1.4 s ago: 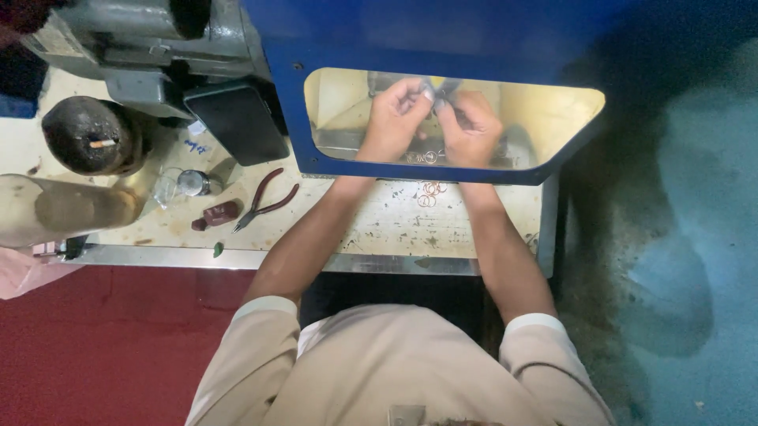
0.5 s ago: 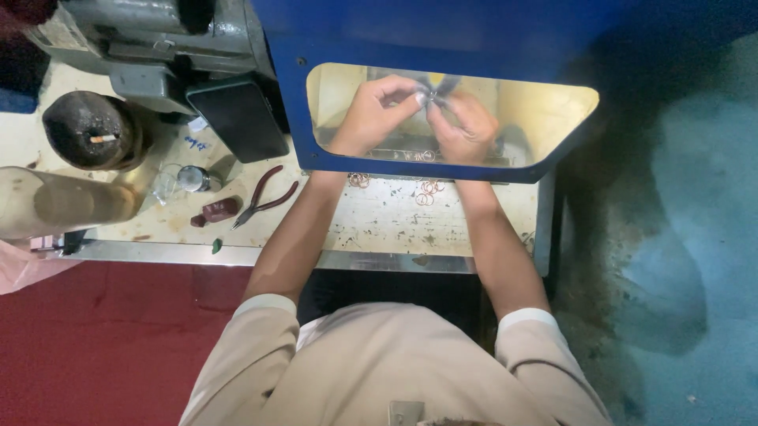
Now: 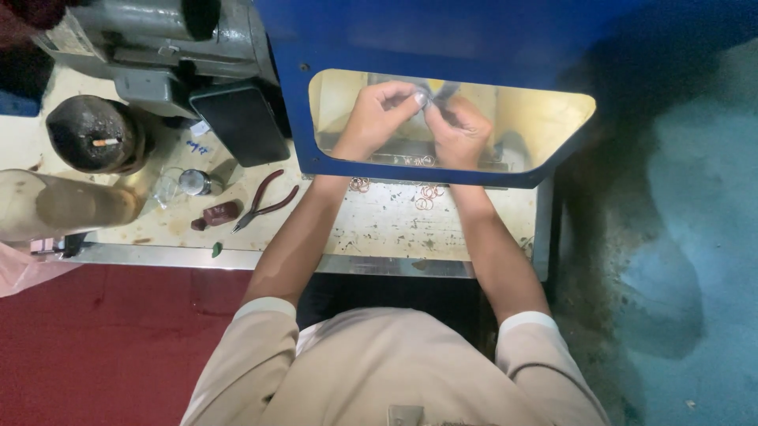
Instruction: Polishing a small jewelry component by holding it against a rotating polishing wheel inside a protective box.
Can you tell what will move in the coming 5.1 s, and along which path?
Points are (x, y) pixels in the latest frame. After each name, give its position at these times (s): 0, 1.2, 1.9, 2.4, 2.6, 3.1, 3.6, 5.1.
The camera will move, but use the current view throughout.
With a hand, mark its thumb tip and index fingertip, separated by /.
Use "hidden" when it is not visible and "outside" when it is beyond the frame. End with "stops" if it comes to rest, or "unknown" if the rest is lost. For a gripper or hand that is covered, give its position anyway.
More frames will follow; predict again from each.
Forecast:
small metal ring: (426, 98) (403, 239) (414, 189) (427, 104) (431, 107) (430, 99) stops
left hand: (423, 98)/(428, 92) (395, 75)/(400, 79) (403, 82)/(407, 88) (424, 106)/(422, 94) (432, 112)/(429, 98) (426, 98)/(431, 94) (418, 102)/(424, 96) (422, 96)/(429, 95)
right hand: (428, 101)/(426, 104) (405, 237)/(399, 238) (412, 191)/(412, 188) (434, 104)/(440, 101) (430, 110)/(436, 113) (435, 100)/(436, 109) (431, 105)/(430, 109) (431, 98)/(428, 96)

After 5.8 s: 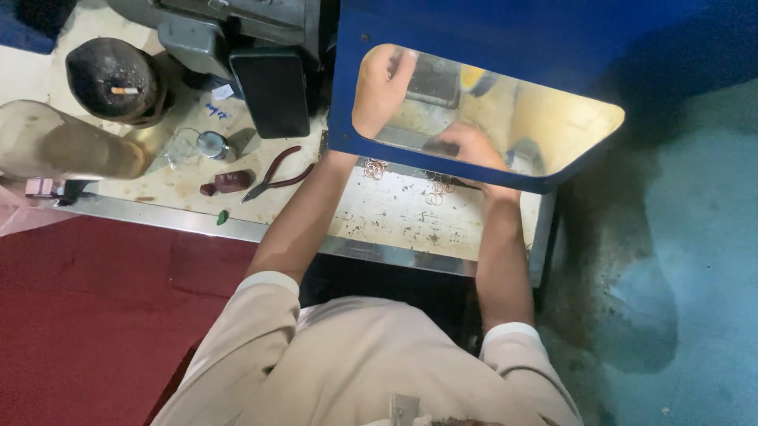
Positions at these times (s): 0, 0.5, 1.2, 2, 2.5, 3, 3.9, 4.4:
black smartphone: (271, 93) (271, 93) (272, 90) (237, 162) (159, 197) (174, 182) (167, 179) (162, 176)
left hand: (411, 52)/(413, 66) (422, 61)/(423, 65) (290, 134)/(274, 125) (288, 157)/(199, 152) (199, 215)/(111, 195) (212, 197)/(132, 176) (200, 201)/(132, 178) (189, 197)/(126, 173)

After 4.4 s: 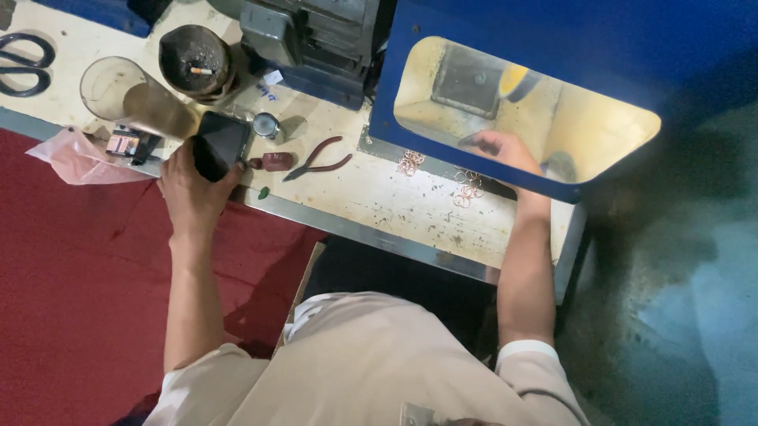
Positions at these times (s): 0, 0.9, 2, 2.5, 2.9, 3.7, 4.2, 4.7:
small metal ring: hidden hidden (484, 110) (471, 88) (473, 89) (501, 105) (499, 98) (496, 100)
left hand: (240, 168)/(191, 139) (231, 173)/(195, 151) (480, 108)/(478, 105) (475, 85)/(468, 91) (478, 92)/(465, 73) (506, 109)/(507, 99) (502, 93)/(501, 86) (498, 97)/(500, 97)
right hand: (458, 152)/(460, 144) (465, 160)/(464, 153) (486, 109)/(492, 112) (485, 88)/(498, 92) (499, 103)/(534, 86) (500, 107)/(502, 115) (504, 99)/(503, 102) (489, 106)/(495, 113)

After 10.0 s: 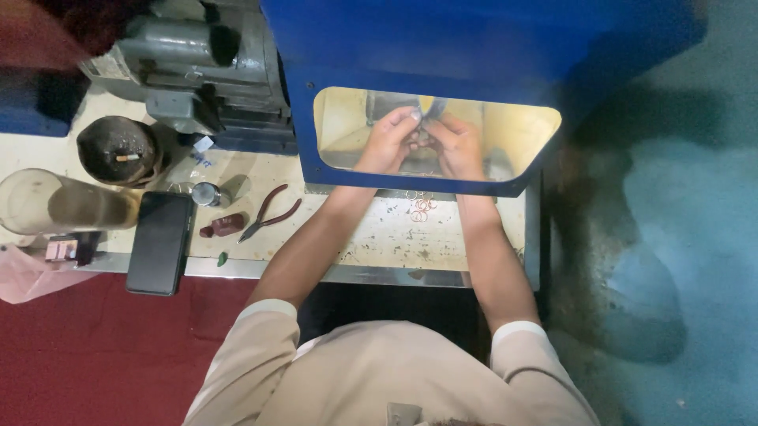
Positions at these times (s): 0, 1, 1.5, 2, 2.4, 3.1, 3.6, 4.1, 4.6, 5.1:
left hand: (422, 117)/(425, 112) (420, 124)/(418, 131) (422, 126)/(413, 107) (416, 126)/(425, 118) (419, 114)/(423, 107) (424, 112)/(421, 103) (427, 118)/(425, 110) (419, 111)/(420, 109) (420, 122)/(421, 117) (423, 125)/(426, 125)
right hand: (417, 121)/(426, 126) (427, 137)/(424, 132) (423, 131)/(418, 128) (421, 130)/(421, 130) (423, 115)/(424, 120) (427, 117)/(430, 124) (429, 118)/(432, 126) (428, 119)/(431, 122) (422, 124)/(425, 123) (428, 130)/(431, 128)

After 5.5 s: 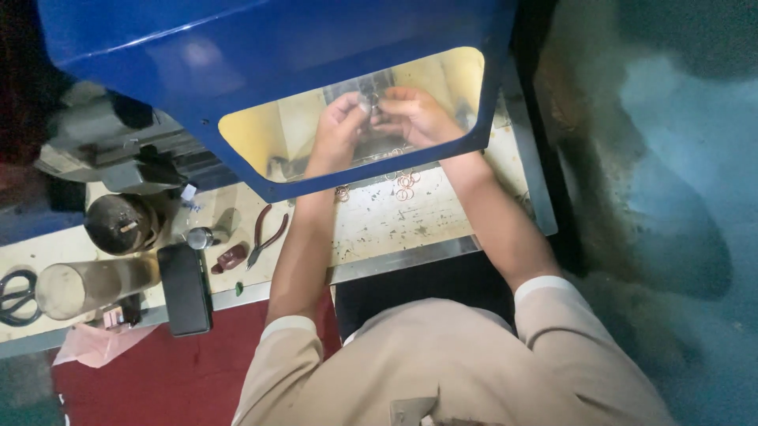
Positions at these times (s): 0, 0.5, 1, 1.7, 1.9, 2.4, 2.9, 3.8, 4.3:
small metal ring: (371, 105) (363, 100) (361, 103) (359, 100) (364, 100) (360, 99) (360, 102) (358, 95) (379, 151)
left hand: (367, 104)/(368, 100) (361, 98)/(365, 93) (358, 102)/(364, 106) (358, 102)/(364, 102) (361, 99)/(367, 96) (357, 96)/(364, 101) (360, 105)/(357, 99) (347, 99)/(354, 95) (379, 153)/(383, 154)
right hand: (374, 104)/(378, 97) (367, 97)/(369, 98) (366, 103)/(365, 105) (362, 100)/(359, 94) (368, 98)/(370, 99) (365, 102)/(365, 105) (357, 100)/(368, 103) (365, 97)/(374, 104) (377, 102)/(386, 94)

